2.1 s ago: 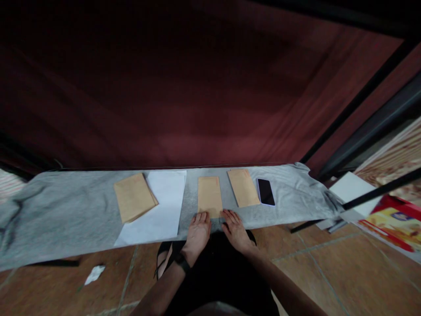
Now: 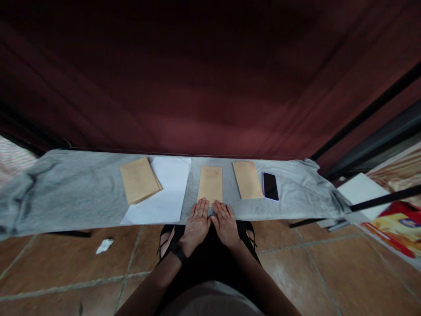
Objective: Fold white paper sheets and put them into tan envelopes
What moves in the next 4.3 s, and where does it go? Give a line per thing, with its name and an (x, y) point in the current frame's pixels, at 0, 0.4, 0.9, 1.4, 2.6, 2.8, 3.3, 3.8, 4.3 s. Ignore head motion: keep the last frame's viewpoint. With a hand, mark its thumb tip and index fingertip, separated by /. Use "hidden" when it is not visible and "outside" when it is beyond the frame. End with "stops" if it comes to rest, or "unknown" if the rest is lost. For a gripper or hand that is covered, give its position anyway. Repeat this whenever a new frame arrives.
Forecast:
left hand: (207, 218)/(210, 203) (204, 207)/(202, 199) (200, 204)/(198, 193) (220, 203)/(221, 193) (218, 193)/(220, 183) (215, 204)/(218, 192) (214, 225)/(215, 206) stops
right hand: (213, 218)/(212, 205) (214, 217)/(214, 205) (211, 220)/(210, 206) (212, 220)/(212, 208) (210, 219)/(211, 206) (211, 218)/(212, 206) (216, 214)/(213, 203) (215, 188)/(213, 181) (214, 182)/(215, 174)

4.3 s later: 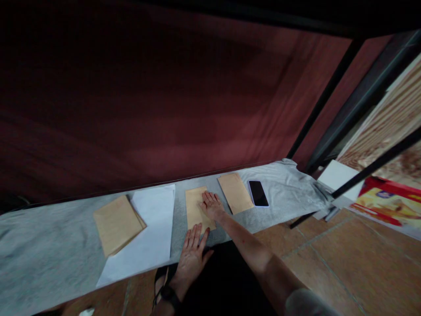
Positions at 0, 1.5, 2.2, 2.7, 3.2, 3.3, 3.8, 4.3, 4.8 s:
tan envelope: (199, 209) (199, 210) (199, 210) (200, 210) (199, 207) (201, 206) (209, 203) (203, 208) (201, 211)
left hand: (210, 249)/(209, 230) (206, 253)/(202, 232) (204, 255)/(202, 233) (194, 234)/(191, 224) (201, 229)/(198, 225) (203, 227)/(200, 223) (216, 228)/(214, 224) (202, 235)/(199, 229) (198, 235)/(196, 230)
right hand: (202, 204)/(203, 194) (207, 249)/(205, 233) (208, 250)/(203, 234) (204, 249)/(203, 232) (207, 233)/(204, 222) (211, 228)/(206, 220) (221, 223)/(216, 223) (221, 227)/(221, 228) (208, 238)/(205, 224)

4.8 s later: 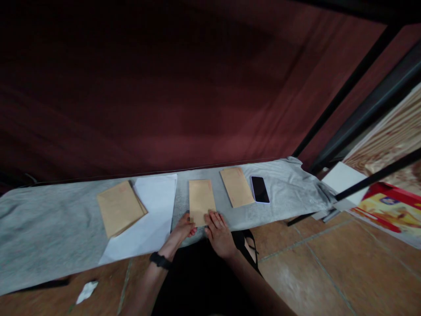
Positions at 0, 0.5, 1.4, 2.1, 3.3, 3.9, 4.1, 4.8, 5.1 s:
left hand: (197, 225)/(196, 220) (207, 214)/(208, 211) (212, 211)/(213, 199) (208, 229)/(205, 215) (203, 225)/(206, 223) (208, 234)/(210, 218) (203, 235)/(209, 219) (215, 200)/(213, 190) (216, 195)/(214, 186)
right hand: (207, 229)/(205, 215) (206, 231)/(206, 217) (206, 230)/(207, 218) (218, 220)/(215, 212) (212, 217)/(214, 214) (216, 225)/(212, 216) (210, 233)/(207, 220) (210, 237)/(208, 220) (211, 236)/(208, 219)

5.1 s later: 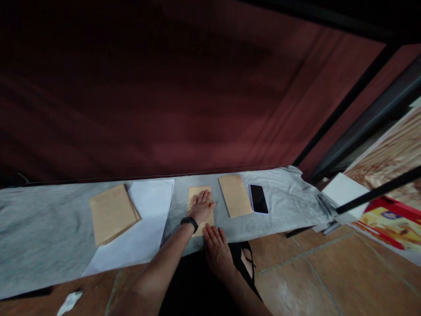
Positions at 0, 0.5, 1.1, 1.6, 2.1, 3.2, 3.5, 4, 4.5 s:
left hand: (213, 204)/(211, 194) (212, 216)/(211, 205) (203, 252)/(205, 231) (203, 257)/(204, 232) (203, 257)/(203, 232) (198, 255)/(199, 234) (199, 257)/(194, 234) (200, 248)/(207, 230) (200, 248)/(201, 230)
right hand: (206, 249)/(204, 230) (207, 249)/(204, 231) (207, 248)/(204, 231) (211, 250)/(210, 231) (201, 256)/(203, 235) (200, 253)/(200, 235) (207, 249)/(208, 232) stops

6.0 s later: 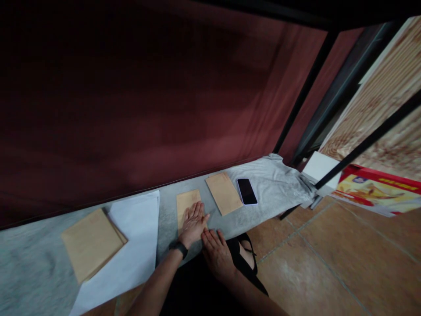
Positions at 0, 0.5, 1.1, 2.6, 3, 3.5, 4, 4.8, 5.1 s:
left hand: (207, 217)/(204, 206) (205, 254)/(203, 235) (203, 257)/(202, 237) (194, 261)/(190, 240) (194, 262)/(198, 238) (194, 262)/(199, 237) (200, 263)/(196, 239) (194, 262)/(195, 240) (199, 252)/(198, 234)
right hand: (202, 250)/(201, 235) (205, 252)/(202, 236) (208, 256)/(202, 238) (209, 253)/(204, 239) (202, 253)/(199, 239) (200, 257)/(197, 240) (208, 254)/(203, 238) (205, 259)/(197, 243) (206, 258)/(198, 242)

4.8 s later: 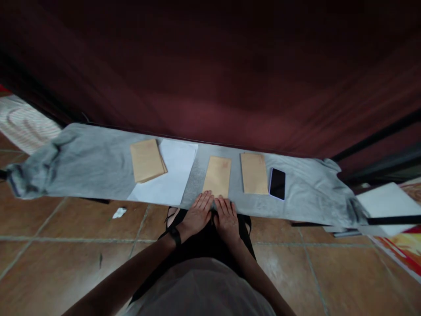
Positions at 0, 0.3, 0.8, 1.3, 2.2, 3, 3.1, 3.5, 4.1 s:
left hand: (209, 212)/(215, 197) (215, 207)/(219, 194) (230, 185)/(229, 174) (235, 176)/(232, 166) (215, 212)/(218, 197) stops

